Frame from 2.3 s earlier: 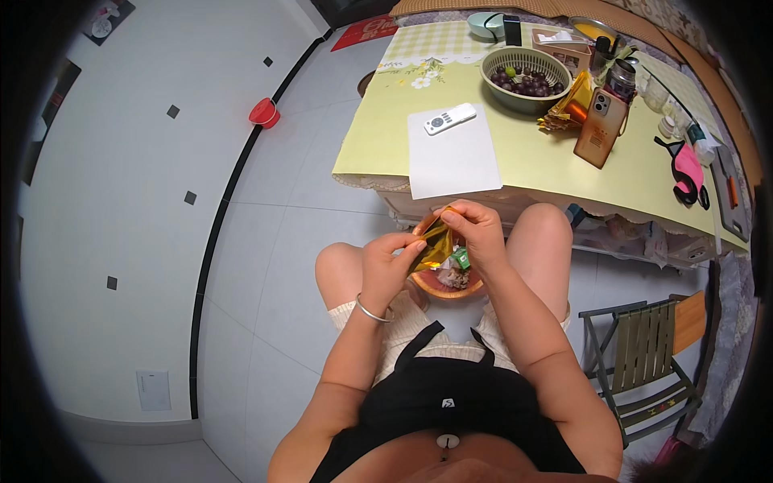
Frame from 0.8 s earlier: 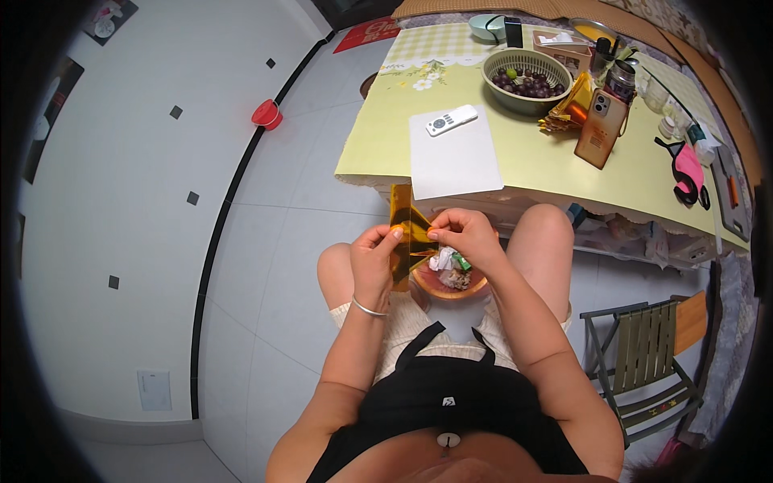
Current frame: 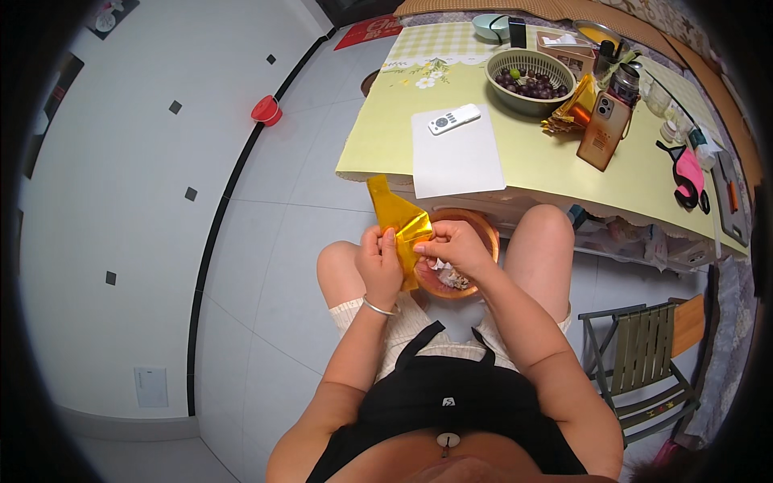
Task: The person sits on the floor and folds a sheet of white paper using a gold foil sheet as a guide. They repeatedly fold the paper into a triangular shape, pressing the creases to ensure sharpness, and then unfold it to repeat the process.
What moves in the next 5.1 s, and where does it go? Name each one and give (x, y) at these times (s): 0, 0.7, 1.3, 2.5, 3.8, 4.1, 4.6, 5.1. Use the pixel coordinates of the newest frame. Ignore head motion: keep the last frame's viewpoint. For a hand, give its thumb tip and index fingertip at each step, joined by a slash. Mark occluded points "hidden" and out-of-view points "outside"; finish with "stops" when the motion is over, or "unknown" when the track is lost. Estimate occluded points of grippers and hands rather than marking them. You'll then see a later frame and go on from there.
gold foil sheet folded into a triangle: (402, 223) (410, 224) (422, 215) (418, 214) (421, 220) (416, 225) (423, 225) (437, 218)
left hand: (390, 230)/(390, 230) (401, 235)/(398, 235) (400, 236)/(408, 237) (417, 250)/(421, 251) (415, 249)/(420, 254) (409, 246)/(414, 249) (418, 248)/(422, 250) (433, 270)/(436, 270)
right hand: (415, 250)/(416, 248) (432, 226)/(431, 216) (441, 247)/(417, 227) (430, 248)/(427, 244) (426, 248)/(423, 240) (431, 234)/(435, 235) (425, 242)/(427, 247) (453, 208)/(440, 203)

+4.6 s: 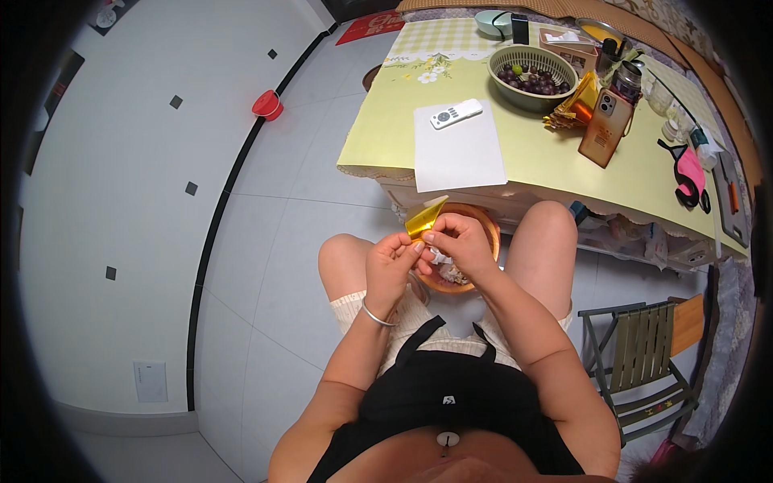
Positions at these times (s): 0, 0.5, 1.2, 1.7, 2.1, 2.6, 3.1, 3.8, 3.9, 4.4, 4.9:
gold foil sheet folded into a triangle: (424, 219) (438, 212) (451, 240) (452, 245) (444, 259) (439, 264) (436, 262) (440, 263) (439, 263) (441, 266) (445, 269)
left hand: (419, 242)/(423, 243) (434, 264)/(436, 264) (432, 282)/(433, 284) (438, 287)/(438, 287) (424, 231)/(424, 223) (409, 227)/(412, 218) (403, 225)/(408, 218) (412, 228)/(415, 231) (415, 230)/(418, 232) (419, 238)/(418, 235) (421, 238)/(420, 236)
right hand: (426, 236)/(428, 240) (454, 202)/(441, 197) (452, 210)/(450, 206) (452, 208)/(451, 198) (438, 223)/(437, 213) (429, 236)/(423, 225) (428, 238)/(422, 231) (427, 234)/(429, 232) (426, 239)/(426, 237) stops

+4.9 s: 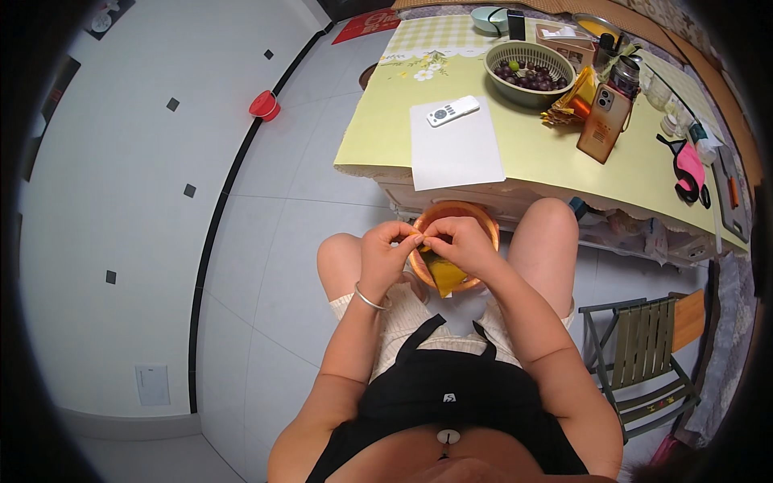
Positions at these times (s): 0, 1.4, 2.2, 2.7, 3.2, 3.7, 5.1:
gold foil sheet folded into a triangle: (443, 268) (455, 215) (436, 223) (437, 230) (436, 231) (436, 233) (426, 242)
left hand: (418, 237)/(417, 235) (410, 249)/(418, 236) (388, 237)/(391, 232) (394, 242)/(393, 239) (395, 243)/(399, 237) (390, 242)/(395, 238) (400, 247)/(401, 241)
right hand: (427, 240)/(426, 237) (484, 183)/(482, 184) (464, 192)/(464, 194) (463, 197)/(463, 197) (465, 202)/(458, 204) (465, 201)/(457, 206) (441, 235)/(439, 228)

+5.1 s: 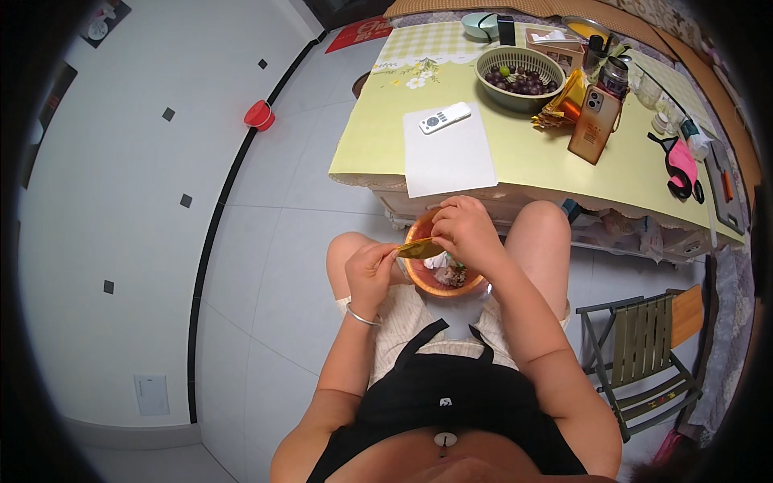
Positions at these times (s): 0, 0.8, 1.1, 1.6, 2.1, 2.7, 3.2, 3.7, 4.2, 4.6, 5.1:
gold foil sheet folded into a triangle: (422, 248) (421, 193) (455, 194) (490, 126) (574, 82) (562, 80) (566, 90) (573, 89) (569, 98) stops
left hand: (396, 253)/(397, 247) (387, 221)/(390, 216) (418, 220)/(420, 218) (460, 136)/(460, 138) (544, 89)/(541, 90) (534, 97)/(533, 97) (544, 101)/(541, 102) (563, 111)/(555, 109) (565, 125)/(548, 129) (566, 137)/(561, 149) (559, 143)/(554, 149)
right hand: (436, 240)/(434, 234) (449, 201)/(438, 192) (461, 195)/(456, 184) (531, 172)/(527, 163) (526, 173)/(524, 165) (535, 176)/(532, 168) (529, 175)/(528, 168) (531, 175)/(531, 166) stops

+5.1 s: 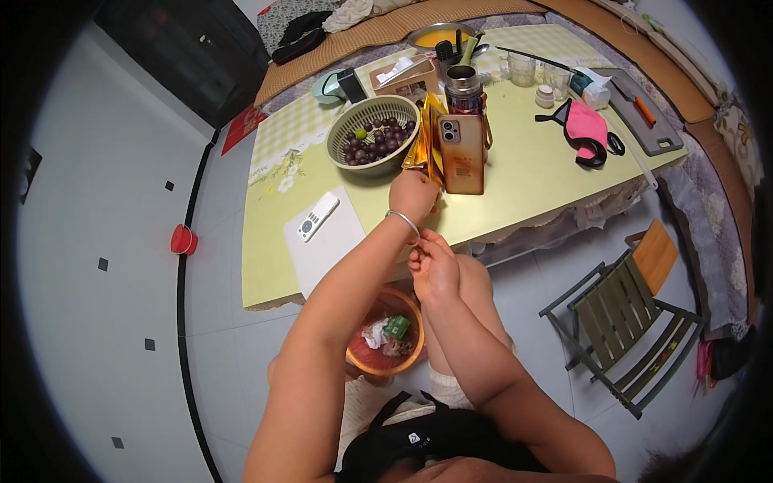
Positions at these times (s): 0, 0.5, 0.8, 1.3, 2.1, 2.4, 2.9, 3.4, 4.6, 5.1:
white-backed gold foil sheet: (324, 246) (324, 246) (324, 246) (324, 246) (299, 264) (294, 268) (297, 274) (294, 266) (311, 239) (310, 242)
left hand: (437, 185)/(434, 194) (416, 150)/(408, 158) (407, 153)/(398, 169) (343, 271)/(331, 260) (328, 293)/(325, 291) (334, 290)/(330, 287) (343, 301)/(327, 279) (329, 294)/(328, 290) (307, 265)/(288, 249) (307, 262)/(305, 258)
right hand: (421, 239)/(420, 230) (416, 239)/(415, 229) (419, 237)/(418, 228) (408, 241)/(404, 233) (381, 254)/(374, 248) (349, 234)/(346, 228) (322, 218)/(326, 200) (333, 223)/(329, 218) (357, 213)/(361, 209) (361, 219)/(361, 214)

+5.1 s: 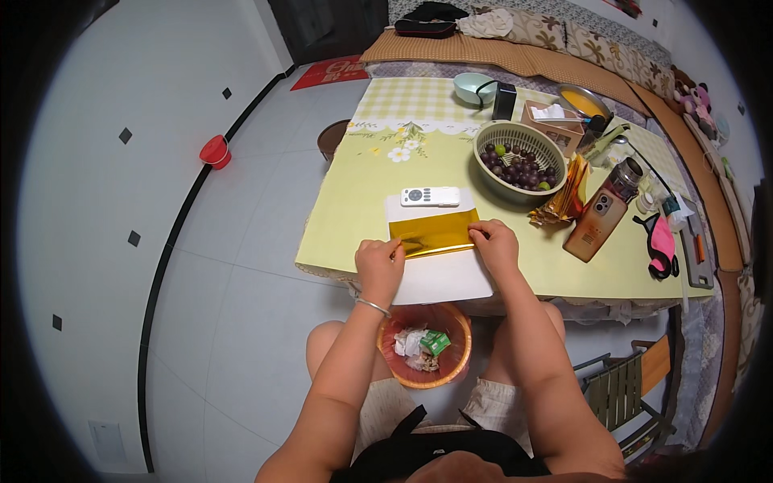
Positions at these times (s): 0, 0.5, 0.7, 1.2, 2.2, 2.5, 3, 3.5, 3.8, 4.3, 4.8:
white-backed gold foil sheet: (435, 233) (437, 234) (437, 233) (434, 234) (430, 238) (429, 236) (433, 237) (433, 240) (433, 242) (437, 247) (440, 248)
left hand: (399, 247)/(397, 242) (407, 251)/(415, 238) (423, 267)/(427, 248) (428, 299)/(417, 253) (385, 227)/(383, 224) (383, 220)/(381, 221) (389, 235)/(392, 236) (390, 235)/(391, 243) (391, 244)/(384, 251) (393, 254)/(384, 257) (402, 252)/(407, 243)
right hand: (473, 231)/(472, 226) (473, 234)/(472, 230) (472, 236)/(473, 232) (450, 282)/(465, 239) (465, 235)/(464, 223) (465, 234)/(468, 215) (476, 222)/(473, 226) (480, 230)/(480, 236) (480, 236)/(480, 241) (483, 242)/(483, 248) (484, 243)/(487, 244)

